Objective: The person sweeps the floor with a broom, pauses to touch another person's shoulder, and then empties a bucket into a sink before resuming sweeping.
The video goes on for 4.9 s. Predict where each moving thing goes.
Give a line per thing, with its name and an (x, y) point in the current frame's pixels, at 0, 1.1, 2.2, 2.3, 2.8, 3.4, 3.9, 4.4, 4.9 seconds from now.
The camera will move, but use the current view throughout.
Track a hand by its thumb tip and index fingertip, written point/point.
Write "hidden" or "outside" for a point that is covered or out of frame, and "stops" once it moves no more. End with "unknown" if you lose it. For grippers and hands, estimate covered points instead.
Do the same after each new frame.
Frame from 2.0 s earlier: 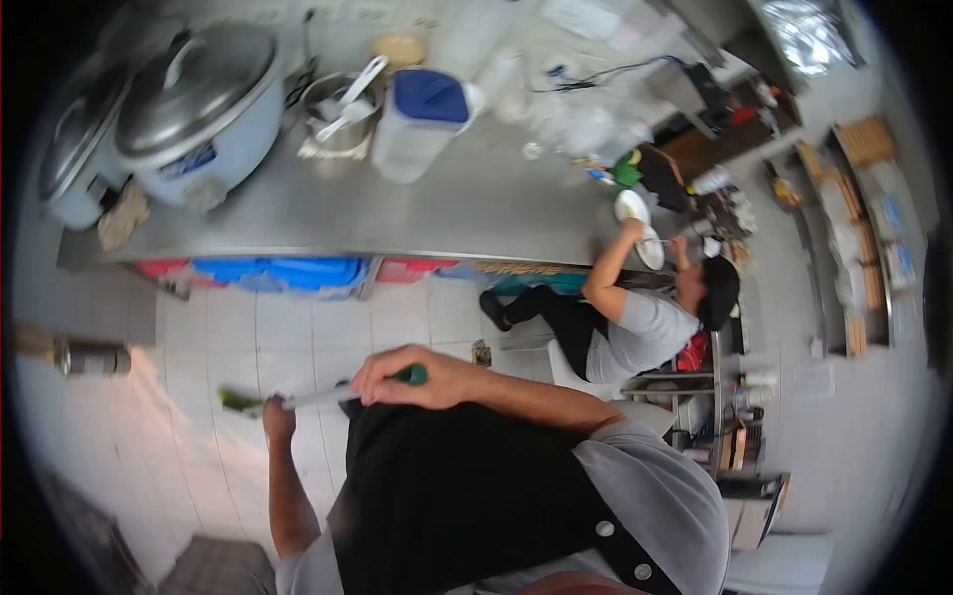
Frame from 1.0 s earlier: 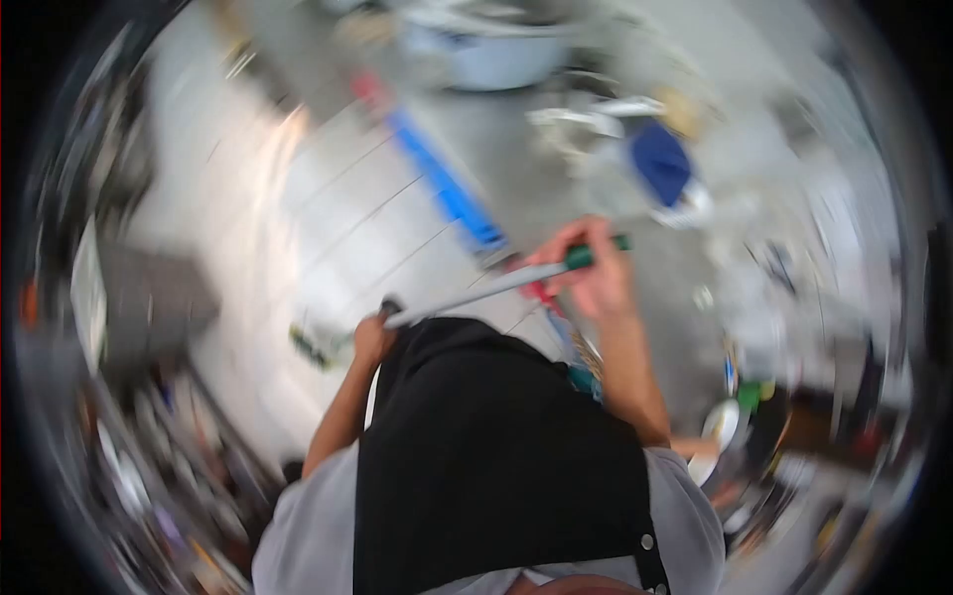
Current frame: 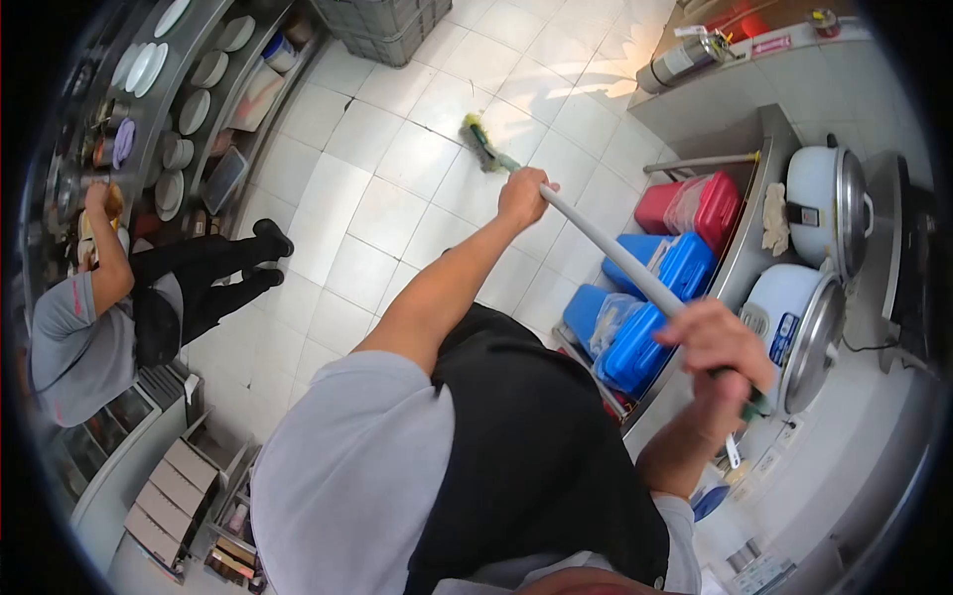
broom with gray handle and green bristles: (578, 222) (563, 143) (277, 135) (273, 94) (248, 151) outside outside outside outside
left hand: (555, 184)/(543, 188) (504, 159)/(495, 164) (323, 144)/(324, 150) (345, 97)/(341, 104) (274, 173)/(263, 178) (376, 35)/(368, 39) (354, 25)/(349, 29) outside outside
right hand: (735, 398)/(690, 353) (805, 124)/(781, 139) (157, 128)/(166, 122) (137, 109)/(156, 96) (218, 87)/(223, 87) unknown

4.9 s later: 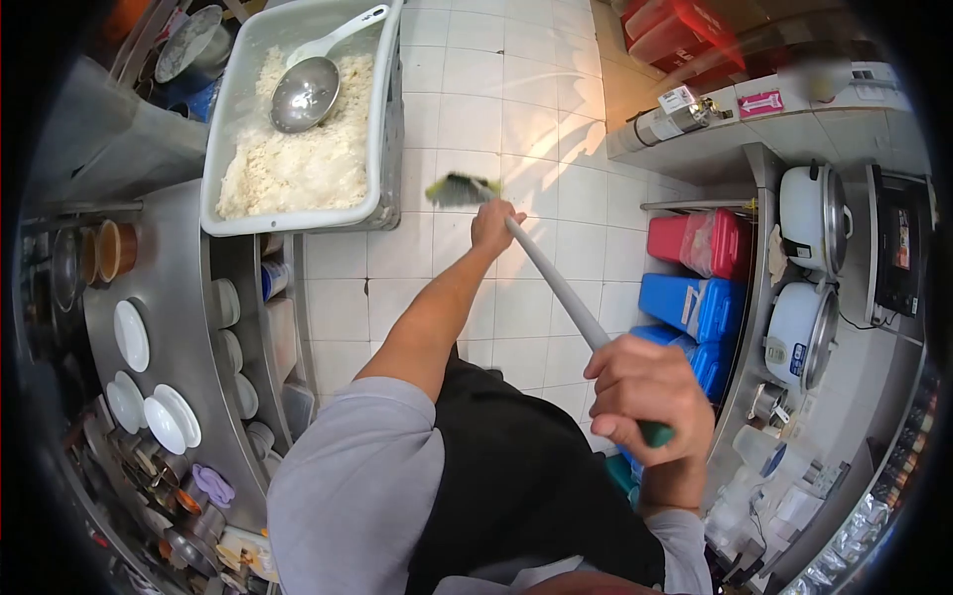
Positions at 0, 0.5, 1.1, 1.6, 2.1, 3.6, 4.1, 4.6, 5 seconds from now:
broom with gray handle and green bristles: (536, 254) (555, 273) (639, 467) (646, 424) (720, 448) (727, 404) (725, 416) (707, 430) (707, 430)
left hand: (524, 211)/(511, 215) (507, 235)/(494, 237) (579, 390)/(580, 381) (622, 443)/(614, 436) (701, 449)/(689, 448) (713, 406)/(710, 393) (711, 420)/(711, 404) (639, 460)/(637, 454) (633, 477)/(632, 471)
right hand: (587, 430)/(608, 408) (684, 400)/(679, 398) (709, 592)/(707, 571) (583, 520)/(583, 518) (532, 523)/(523, 519) (594, 521)/(586, 517) (559, 539)/(551, 535) (577, 560)/(572, 556) outside

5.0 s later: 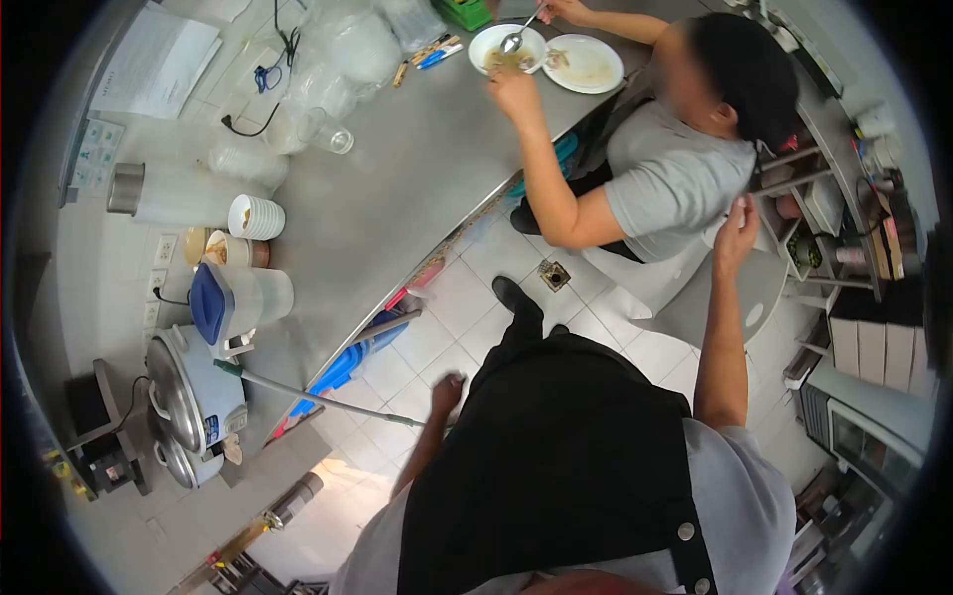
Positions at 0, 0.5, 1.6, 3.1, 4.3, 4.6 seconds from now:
left hand: (462, 371)/(459, 371) (433, 212)/(420, 200) (470, 253)/(438, 231) (528, 364)/(518, 364) (483, 350)/(438, 368) (441, 377)/(397, 421)
right hand: (738, 198)/(746, 193) (738, 170)/(749, 166) (741, 166)/(756, 157) (715, 88)/(709, 82) (630, 224)/(623, 202) (612, 203)/(612, 150)

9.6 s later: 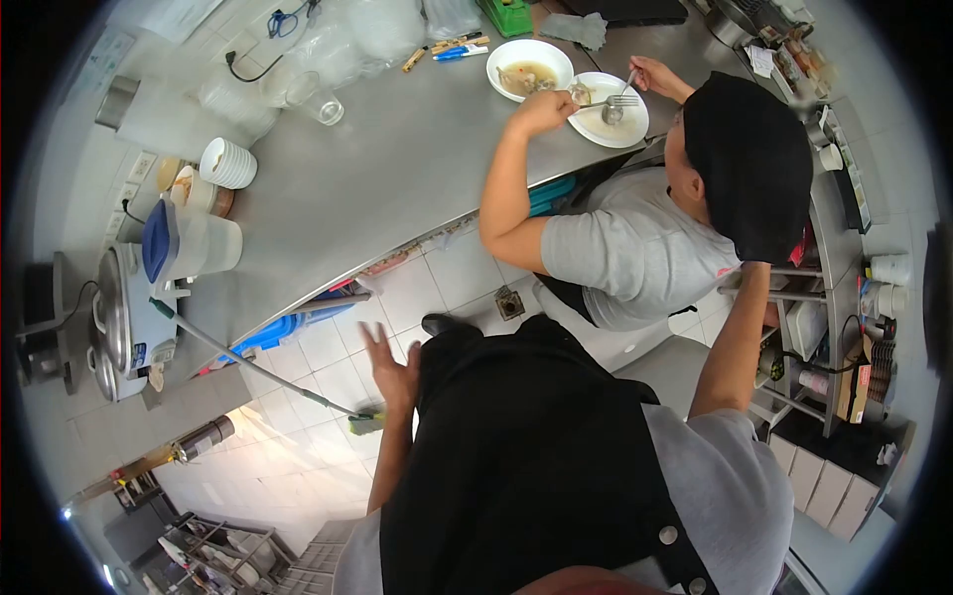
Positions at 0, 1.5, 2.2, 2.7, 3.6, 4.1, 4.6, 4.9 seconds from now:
left hand: (421, 342)/(382, 322) (499, 260)/(509, 253) (521, 274)/(528, 274) (417, 413)/(417, 417) (444, 400)/(435, 390) (480, 363)/(468, 355) (399, 296)/(426, 276) (533, 496)/(574, 417)

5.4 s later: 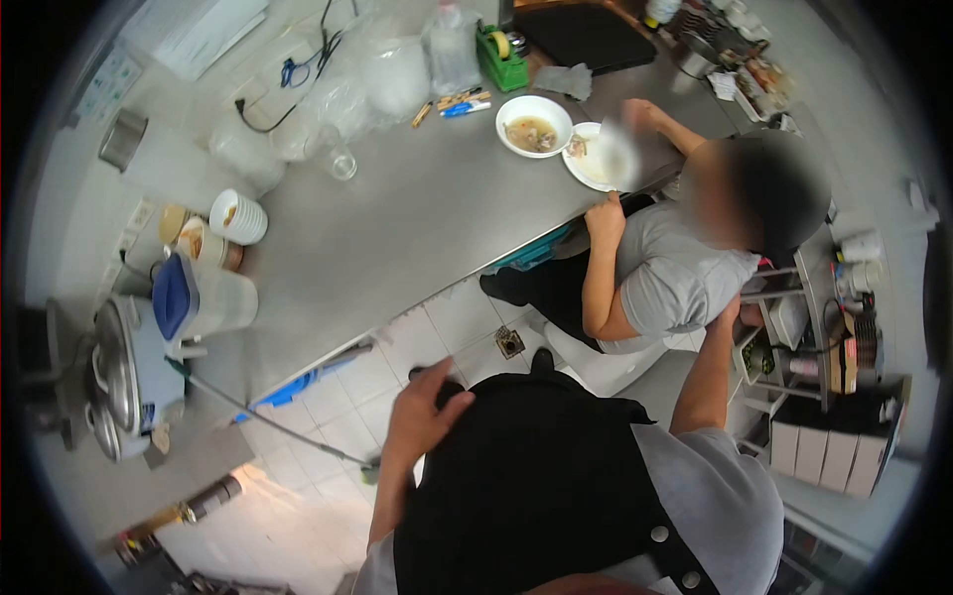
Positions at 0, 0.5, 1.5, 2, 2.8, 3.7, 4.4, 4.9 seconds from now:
left hand: (471, 401)/(452, 362) (360, 338)/(343, 302) (367, 339)/(344, 305) (367, 364)/(343, 333) (312, 378)/(290, 351) stops
right hand: (736, 276)/(721, 268) (670, 291)/(686, 301) (533, 284)/(532, 276) (552, 283)/(546, 274) (578, 314)/(577, 309) (669, 258)/(709, 270) (685, 257)/(707, 265) (648, 261)/(704, 284)

